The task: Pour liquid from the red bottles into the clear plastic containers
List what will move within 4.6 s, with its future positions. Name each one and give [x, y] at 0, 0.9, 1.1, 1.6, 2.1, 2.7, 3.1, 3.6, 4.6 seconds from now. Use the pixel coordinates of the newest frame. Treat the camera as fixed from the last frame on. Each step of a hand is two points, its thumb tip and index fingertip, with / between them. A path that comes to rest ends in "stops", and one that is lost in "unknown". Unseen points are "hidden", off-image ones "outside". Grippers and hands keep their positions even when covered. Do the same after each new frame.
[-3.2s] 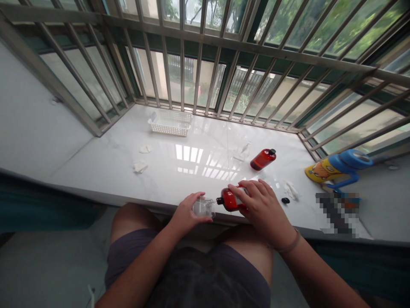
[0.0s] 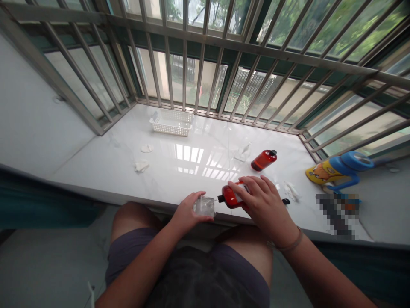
red bottle: [236, 195] [233, 195] [232, 194] [231, 194] [230, 193] [229, 193] [228, 193] [228, 193] [234, 202]
right hand: [243, 197]/[230, 184] [240, 197]/[227, 184] [240, 196]/[227, 184] [238, 195]/[225, 184] [239, 194]/[224, 184] [239, 194]/[222, 184] [239, 193]/[221, 184] [238, 193]/[221, 184] [225, 210]/[235, 192]

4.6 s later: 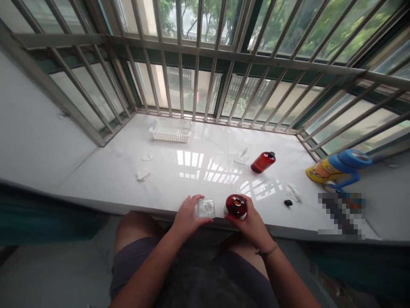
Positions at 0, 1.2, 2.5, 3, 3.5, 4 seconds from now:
red bottle: [236, 206] [234, 196] stops
clear plastic container: [206, 209] [215, 198] stops
black bottle cap: [288, 203] [290, 201] [243, 195] stops
left hand: [210, 221]/[204, 198] [226, 205]/[221, 182] [240, 201]/[243, 179] stops
right hand: [228, 215]/[237, 196] [289, 203]/[288, 195] [238, 196]/[237, 191] [235, 197]/[238, 193] [255, 197]/[256, 193] [249, 198]/[251, 192]

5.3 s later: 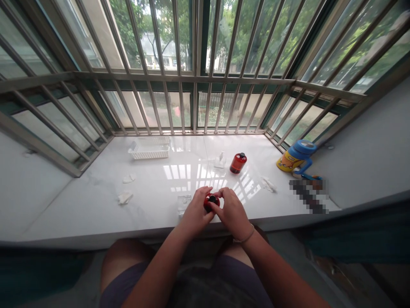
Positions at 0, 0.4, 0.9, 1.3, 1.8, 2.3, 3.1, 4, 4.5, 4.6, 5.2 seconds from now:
red bottle: [211, 204] [214, 203] [229, 180] stops
clear plastic container: [183, 205] [183, 205] [183, 205] [189, 207] stops
black bottle cap: [212, 199] [215, 198] [233, 172] stops
white pump top with tube: [269, 184] [269, 184] [269, 184] [269, 183] [279, 187] [225, 199] [190, 202] stops
left hand: [211, 211]/[213, 190] [216, 211]/[211, 193] [189, 206]/[177, 191] [197, 211]/[188, 196] [207, 207]/[200, 191] [204, 204]/[197, 190] [202, 205]/[194, 189] [204, 206]/[187, 189] stops
right hand: [214, 202]/[217, 199] [218, 199]/[220, 195] [239, 173]/[244, 164] [266, 184]/[268, 182] [274, 184]/[278, 183] [225, 201]/[232, 192] [196, 206]/[191, 195] [197, 211]/[195, 193] [202, 212]/[201, 193] [202, 211]/[202, 194] [200, 211]/[199, 192]

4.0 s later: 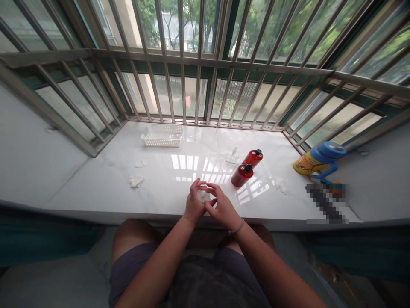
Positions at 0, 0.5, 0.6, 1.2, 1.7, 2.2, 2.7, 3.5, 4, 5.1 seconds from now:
left hand: [215, 199]/[199, 180] [215, 199]/[200, 180] [215, 199]/[200, 180] [214, 199]/[200, 180] [214, 199]/[199, 180] [215, 199]/[200, 180] [213, 202]/[201, 178] [213, 203]/[202, 179] [213, 202]/[201, 179] [205, 199]/[200, 179]
right hand: [208, 202]/[207, 185] [212, 205]/[212, 186] [212, 204]/[213, 187] [211, 204]/[210, 185] [210, 205]/[209, 185] [211, 203]/[212, 188] [206, 201]/[208, 183] [211, 203]/[211, 184] [211, 204]/[210, 185] [204, 197]/[208, 197]

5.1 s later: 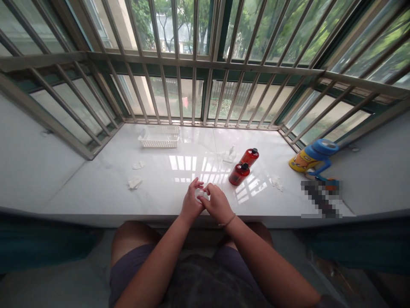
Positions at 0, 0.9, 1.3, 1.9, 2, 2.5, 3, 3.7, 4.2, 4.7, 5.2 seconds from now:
clear plastic container: [201, 196] [247, 199] [257, 184] stops
white pump top with tube: [202, 193] [253, 194] [262, 179] stops
crumpled white tissue: [277, 182] [277, 182] [277, 182] [277, 182] [277, 182] [277, 182] [278, 183] [261, 201] [174, 201] [244, 193] [234, 190]
left hand: [202, 198]/[197, 179] [180, 253]/[181, 254] [157, 279]/[161, 269] [143, 261]/[137, 249] [140, 254]/[130, 244] [135, 230]/[115, 228] [133, 218]/[113, 222] [133, 215]/[113, 218] [132, 217]/[113, 221] stops
right hand: [202, 196]/[206, 196] [250, 194]/[258, 199] [261, 178]/[268, 182] [267, 202]/[270, 204] [263, 212]/[266, 216] [248, 240]/[247, 238] [280, 192]/[279, 186] [250, 210]/[259, 200] [169, 229]/[172, 202] [237, 208]/[243, 196] [220, 197]/[233, 189]

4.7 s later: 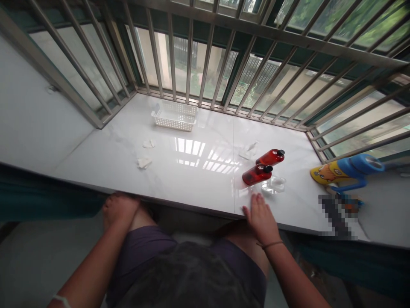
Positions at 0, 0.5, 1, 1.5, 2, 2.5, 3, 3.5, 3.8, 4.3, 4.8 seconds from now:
crumpled white tissue: [255, 193] [245, 188] [193, 176] [169, 182] [203, 165] [205, 154] [162, 170] [165, 156] [179, 188] [270, 205] [200, 171]
right hand: [246, 207]/[254, 195] [229, 193]/[244, 186] [187, 192]/[191, 178] [163, 204]/[169, 184] [200, 162]/[209, 153] [201, 153]/[207, 146] [167, 184]/[163, 172] [165, 168]/[164, 159] [184, 207]/[178, 193] [266, 215]/[269, 205] [188, 186]/[198, 172]

